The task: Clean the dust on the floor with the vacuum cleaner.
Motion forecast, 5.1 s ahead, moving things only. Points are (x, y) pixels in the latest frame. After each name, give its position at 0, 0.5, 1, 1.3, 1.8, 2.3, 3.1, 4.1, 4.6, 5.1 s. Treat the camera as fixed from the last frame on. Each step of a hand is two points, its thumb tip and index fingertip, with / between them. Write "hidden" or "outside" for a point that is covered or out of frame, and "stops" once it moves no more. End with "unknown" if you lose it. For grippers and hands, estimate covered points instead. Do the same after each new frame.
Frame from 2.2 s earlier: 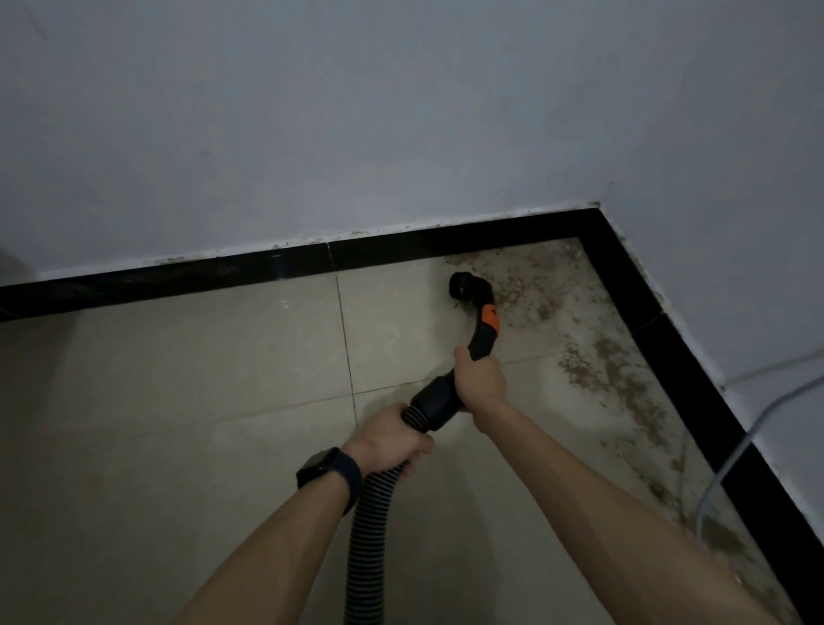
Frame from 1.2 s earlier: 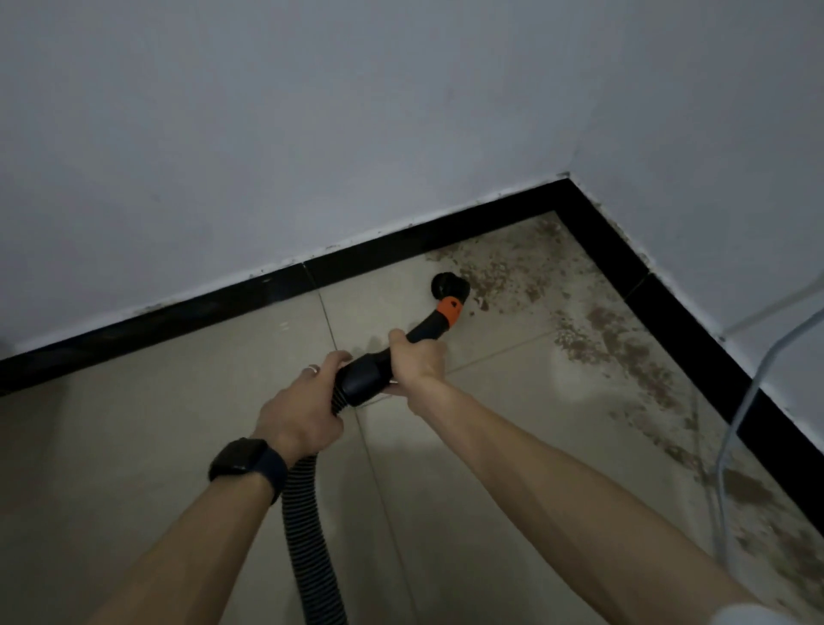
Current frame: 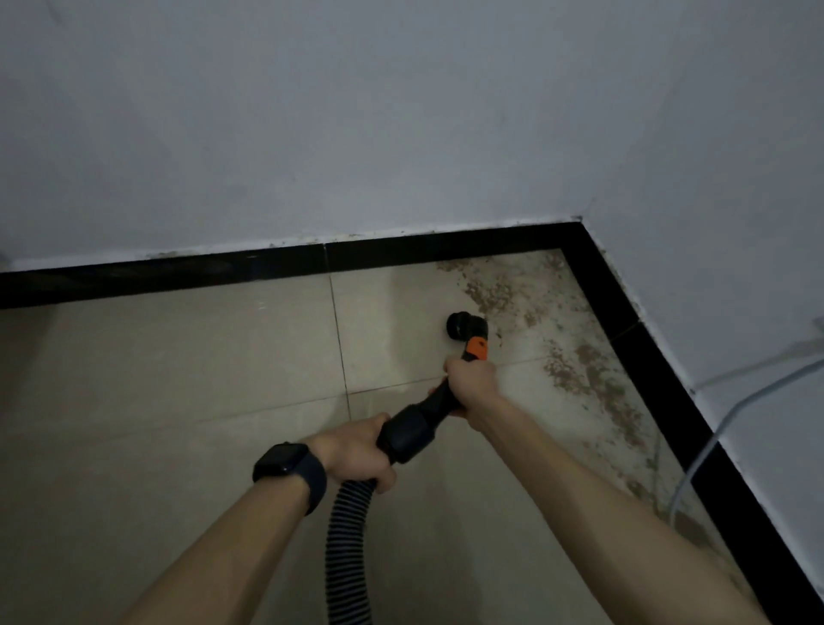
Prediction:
black vacuum hose with orange-trimmed nozzle: (409, 432) (447, 488) (389, 497) (443, 481) (460, 463) (437, 417) (406, 363) (452, 350) (428, 347) (478, 353)
left hand: (383, 489)/(393, 454) (424, 551)/(433, 512) (381, 571)/(386, 526) (424, 544)/(429, 515) (448, 509)/(442, 477) (428, 457)/(425, 427) (399, 398)/(399, 377) (443, 384)/(444, 366) (424, 376)/(423, 371) (473, 387)/(473, 370)
right hand: (442, 364)/(459, 366) (486, 416)/(503, 420) (430, 408)/(461, 408) (484, 408)/(503, 414) (500, 396)/(510, 397) (469, 351)/(485, 356) (435, 304)/(451, 307) (462, 310)/(472, 309) (449, 302)/(460, 304) (496, 309)/(502, 311)

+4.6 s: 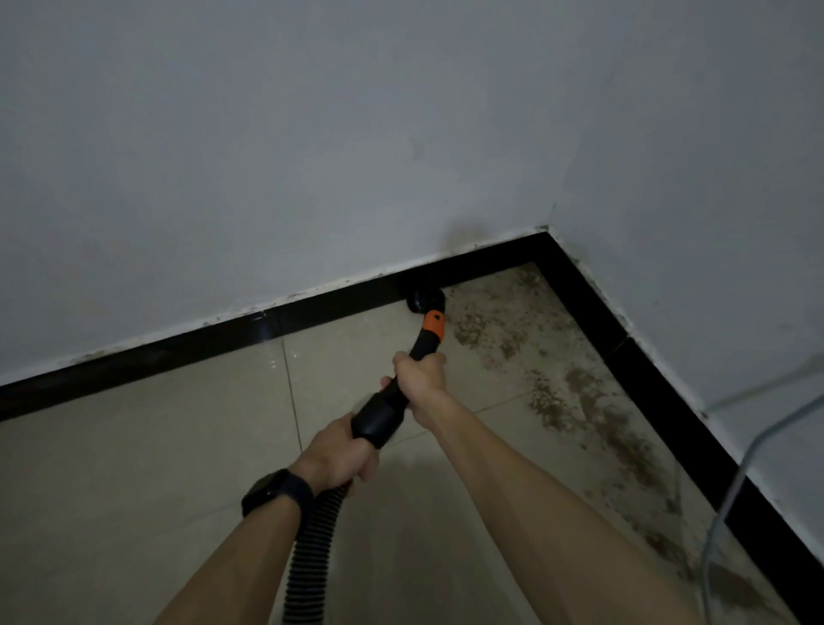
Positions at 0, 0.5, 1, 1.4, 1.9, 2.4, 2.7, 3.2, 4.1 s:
black vacuum hose with orange-trimmed nozzle: (379, 417) (439, 413) (426, 428) (375, 445) (414, 455) (384, 464) (444, 442) (367, 428) (442, 385)
left hand: (367, 462)/(374, 449) (431, 463)/(433, 438) (405, 481)/(411, 466) (348, 512)/(354, 500) (388, 513)/(389, 505) (359, 525)/(361, 515) (431, 492)/(420, 450) (357, 474)/(349, 438) (425, 418)/(426, 391)
right hand: (399, 358)/(417, 355) (457, 356)/(467, 354) (464, 359)/(465, 367) (423, 372)/(438, 382) (461, 387)/(472, 394) (430, 391)/(446, 396) (482, 370)/(500, 382) (405, 352)/(429, 360) (482, 323)/(500, 337)

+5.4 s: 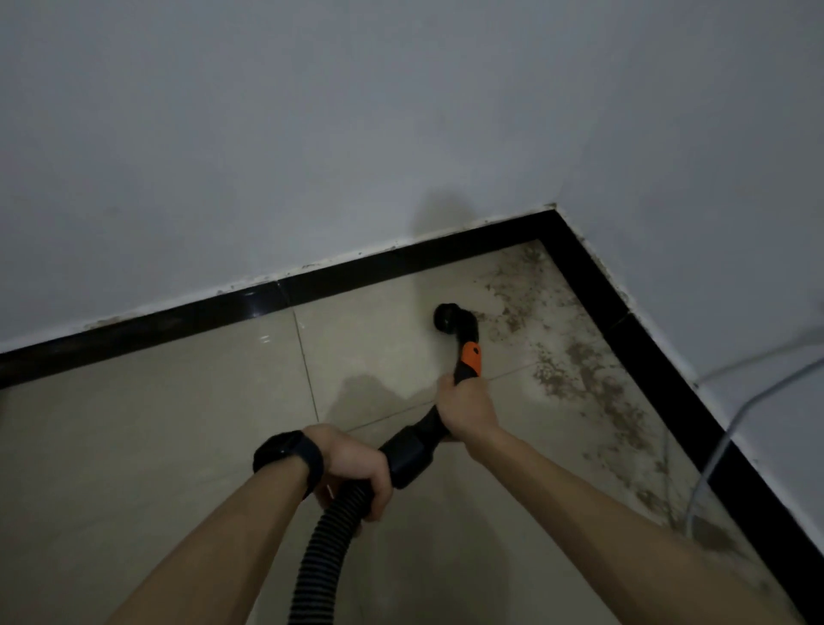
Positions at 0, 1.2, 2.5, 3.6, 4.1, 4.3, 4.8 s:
black vacuum hose with orange-trimmed nozzle: (407, 454) (453, 438) (429, 429) (450, 391) (465, 367) (485, 363) (475, 341)
left hand: (380, 519)/(374, 514) (457, 483)/(447, 451) (430, 468)/(425, 439) (454, 423)/(439, 396) (473, 397)/(458, 371) (487, 391)/(474, 362) (480, 369)/(466, 336)
right hand: (446, 377)/(462, 390) (478, 378)/(487, 380) (473, 377)/(489, 380) (465, 340)/(473, 338) (482, 315)/(488, 316) (502, 316)/(504, 319) (499, 296)/(493, 307)

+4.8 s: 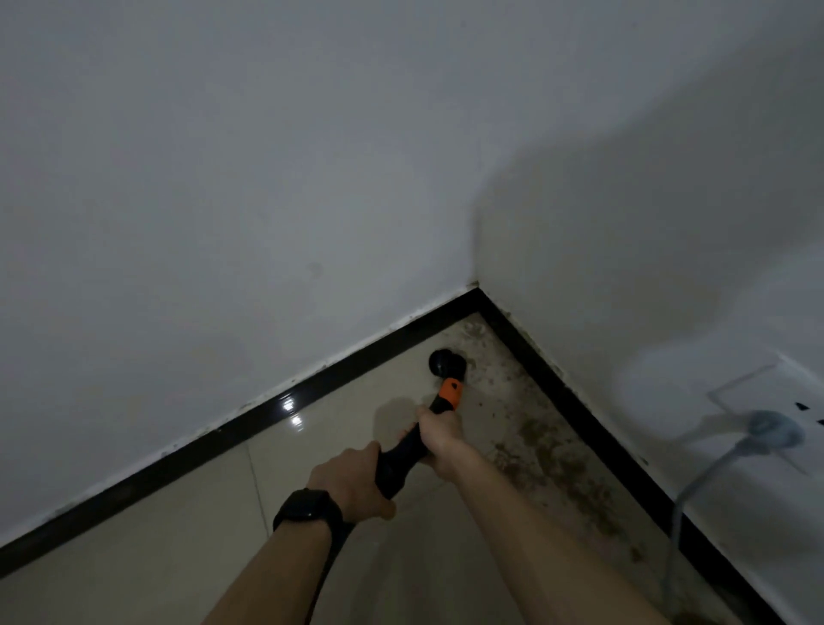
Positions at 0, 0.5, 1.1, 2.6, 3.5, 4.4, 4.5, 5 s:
black vacuum hose with orange-trimmed nozzle: (394, 469) (387, 439) (401, 412) (407, 432) (355, 482) (377, 535) (372, 528) (386, 467)
left hand: (393, 508)/(379, 471) (386, 473)/(380, 446) (391, 442)/(385, 412) (390, 468)/(393, 443) (330, 525)/(340, 493) (334, 585)/(357, 568) (331, 576)/(353, 562) (385, 503)/(378, 471)
right hand: (417, 410)/(419, 416) (416, 386)/(429, 387) (427, 369)/(432, 371) (434, 386)/(445, 387) (397, 440)/(410, 441) (425, 488)/(437, 492) (422, 483)/(433, 487) (418, 410)/(433, 411)

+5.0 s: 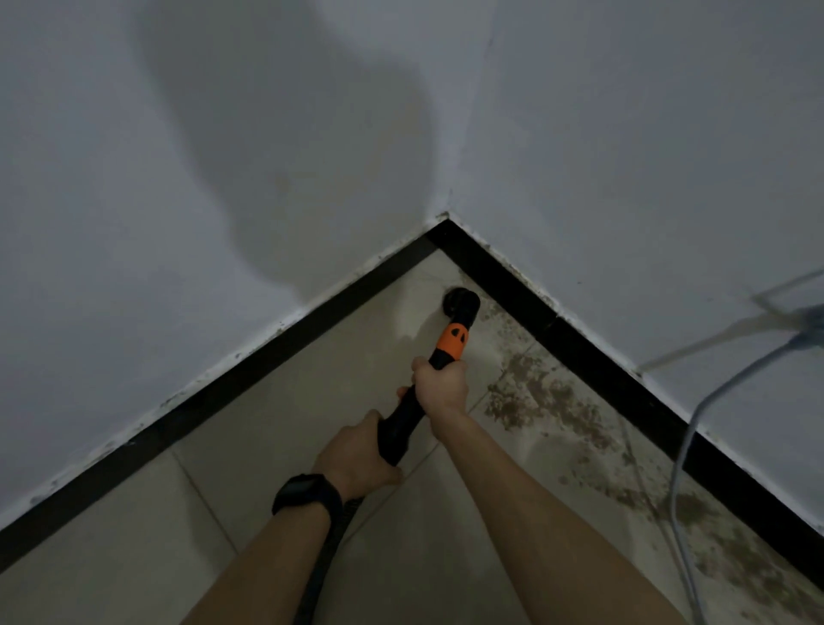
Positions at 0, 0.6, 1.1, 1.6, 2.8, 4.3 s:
black vacuum hose with orange-trimmed nozzle: (394, 436) (406, 419) (424, 383) (422, 383) (456, 430) (312, 573)
left hand: (405, 478)/(386, 443) (414, 460)/(398, 429) (441, 426)/(422, 401) (448, 421)/(446, 404) (470, 489)/(451, 459) outside/(280, 583)
right hand: (418, 363)/(434, 362) (419, 347)/(433, 347) (425, 316)/(440, 320) (407, 326)/(445, 298) (462, 372)/(483, 364) (392, 522)/(398, 510)

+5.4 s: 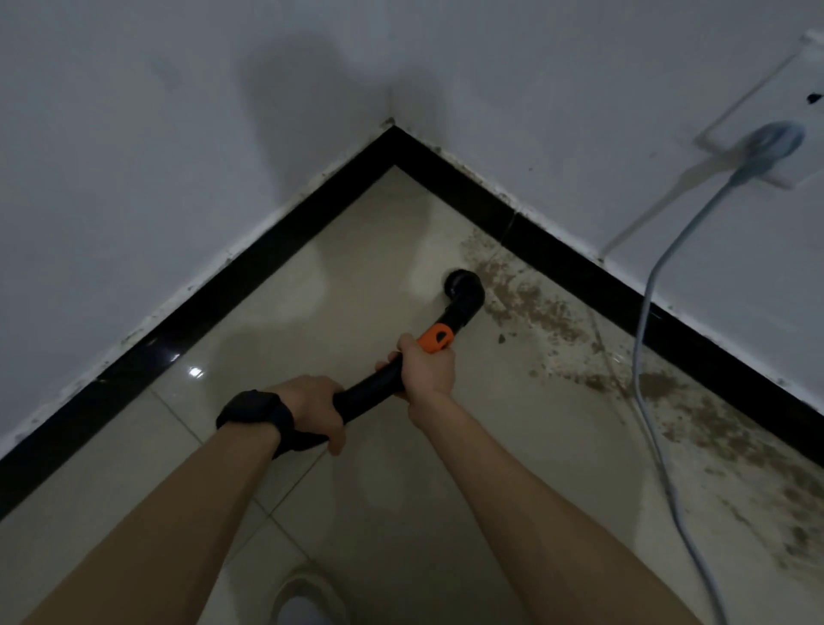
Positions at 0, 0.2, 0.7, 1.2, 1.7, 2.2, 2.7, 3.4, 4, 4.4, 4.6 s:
black vacuum hose with orange-trimmed nozzle: (352, 402) (364, 426) (398, 481) (397, 433) (409, 443) (405, 396) (416, 358) (412, 365) (412, 396) (387, 422) (407, 402)
left hand: (344, 452)/(344, 420) (352, 484)/(339, 455) (361, 531)/(346, 506) (364, 502)/(346, 481) (376, 503)/(362, 483) (408, 439)/(398, 409) (419, 398)/(411, 369) (409, 405)/(411, 374) (408, 442)/(410, 410) (378, 470)/(385, 438) (397, 449)/(405, 419)
right hand: (399, 345)/(413, 344) (407, 368)/(416, 367) (447, 429)/(457, 425) (433, 373)/(437, 372) (446, 385)/(452, 383) (435, 331)/(441, 334) (436, 288)/(447, 297) (444, 294)/(461, 303) (449, 323)/(465, 328) (426, 349)/(449, 353) (443, 328)/(464, 336)

